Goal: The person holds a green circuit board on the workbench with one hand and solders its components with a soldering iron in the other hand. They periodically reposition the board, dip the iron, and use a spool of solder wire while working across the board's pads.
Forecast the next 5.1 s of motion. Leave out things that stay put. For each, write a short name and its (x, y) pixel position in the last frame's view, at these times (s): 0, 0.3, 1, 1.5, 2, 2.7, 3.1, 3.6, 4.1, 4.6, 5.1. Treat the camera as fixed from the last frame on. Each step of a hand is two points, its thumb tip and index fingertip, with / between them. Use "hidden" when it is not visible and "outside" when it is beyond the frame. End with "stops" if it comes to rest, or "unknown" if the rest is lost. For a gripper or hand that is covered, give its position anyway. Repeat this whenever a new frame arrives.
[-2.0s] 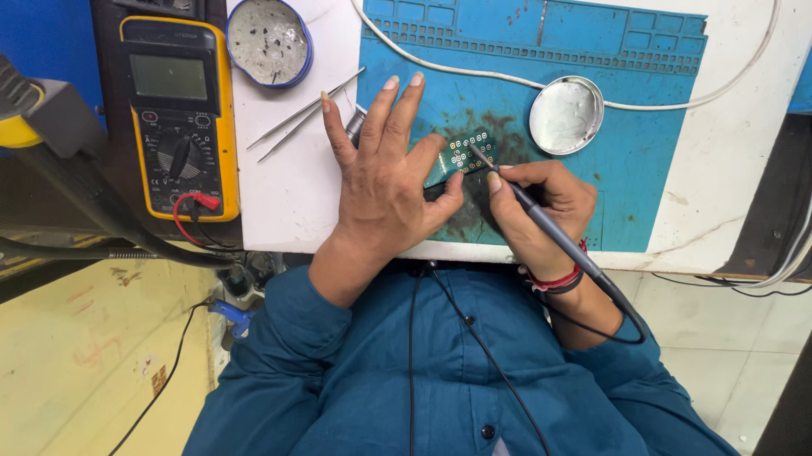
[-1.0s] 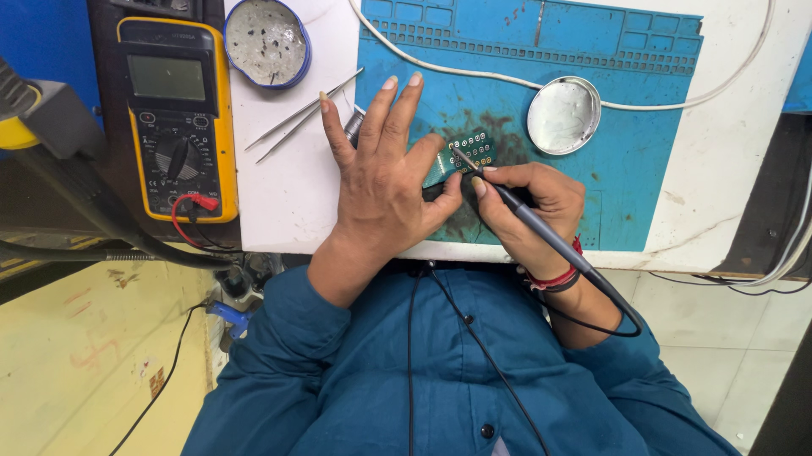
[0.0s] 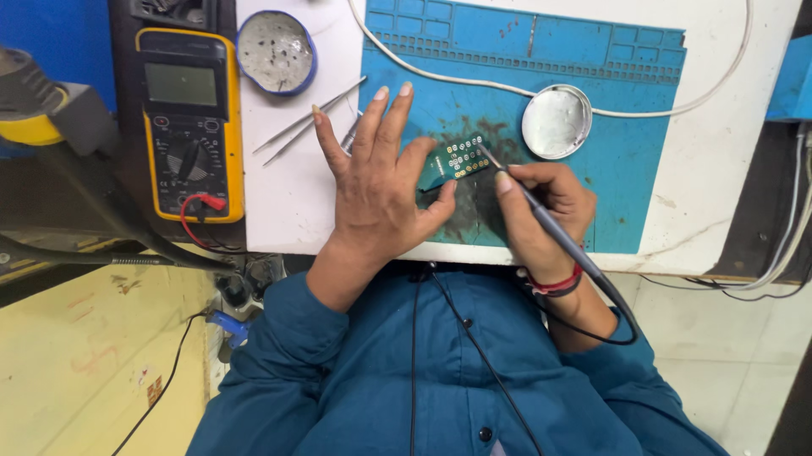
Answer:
grey soldering iron: (548, 222) (548, 227) (535, 230) (535, 229) (532, 230) (533, 233) (544, 232) (554, 229) (535, 230) stops
left hand: (451, 184)/(429, 151) (448, 188)/(430, 161) stops
right hand: (504, 179)/(515, 171) (499, 182)/(511, 174) (485, 189)/(494, 182) (489, 189)/(498, 184) (486, 186)/(494, 181) (485, 192)/(494, 187) (498, 185)/(509, 183) (500, 183)/(509, 180) (485, 188)/(493, 182) stops

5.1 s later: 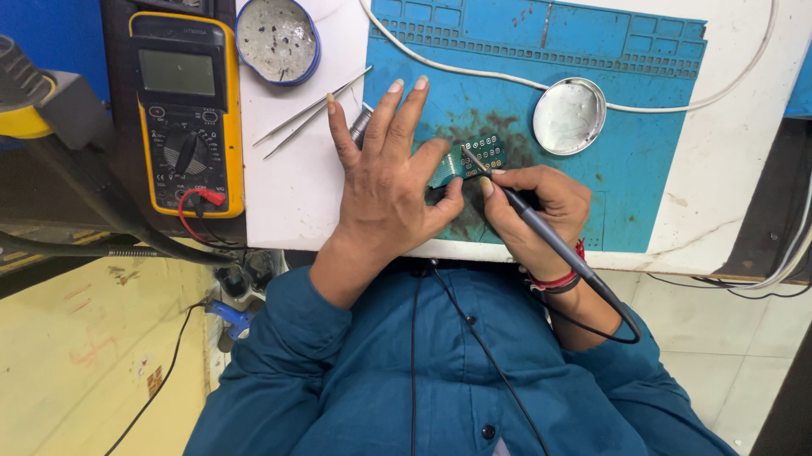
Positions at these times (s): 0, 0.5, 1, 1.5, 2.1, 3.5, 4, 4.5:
grey soldering iron: (537, 224) (536, 224) (537, 225) (536, 226) (536, 226) (528, 235) (524, 241) (524, 241)

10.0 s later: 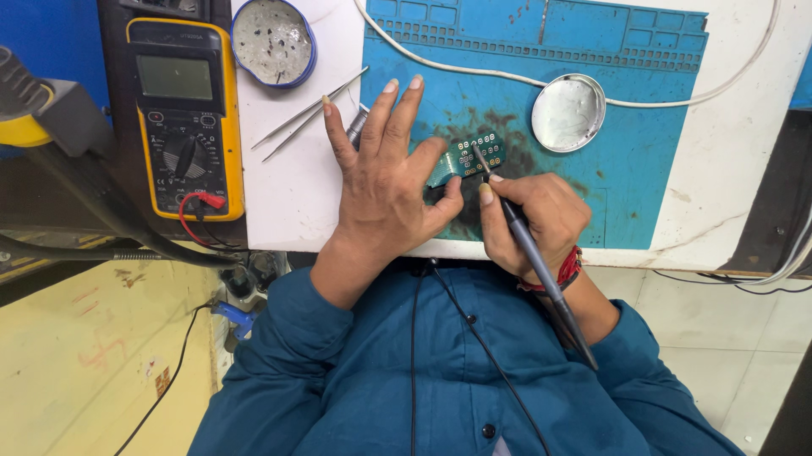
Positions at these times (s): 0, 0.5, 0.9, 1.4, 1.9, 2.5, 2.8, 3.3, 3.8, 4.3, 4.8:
grey soldering iron: (524, 238) (530, 237) (527, 238) (526, 238) (530, 238) (525, 240) (524, 239) (540, 229) (531, 239) (524, 242) (521, 243)
right hand: (488, 188)/(499, 184) (489, 185)/(500, 183) (487, 189)/(498, 184) (488, 188)/(499, 184) (489, 188)/(500, 183) (481, 191)/(491, 183) (481, 192)/(490, 185) (486, 184)/(504, 173) (474, 191)/(492, 183) stops

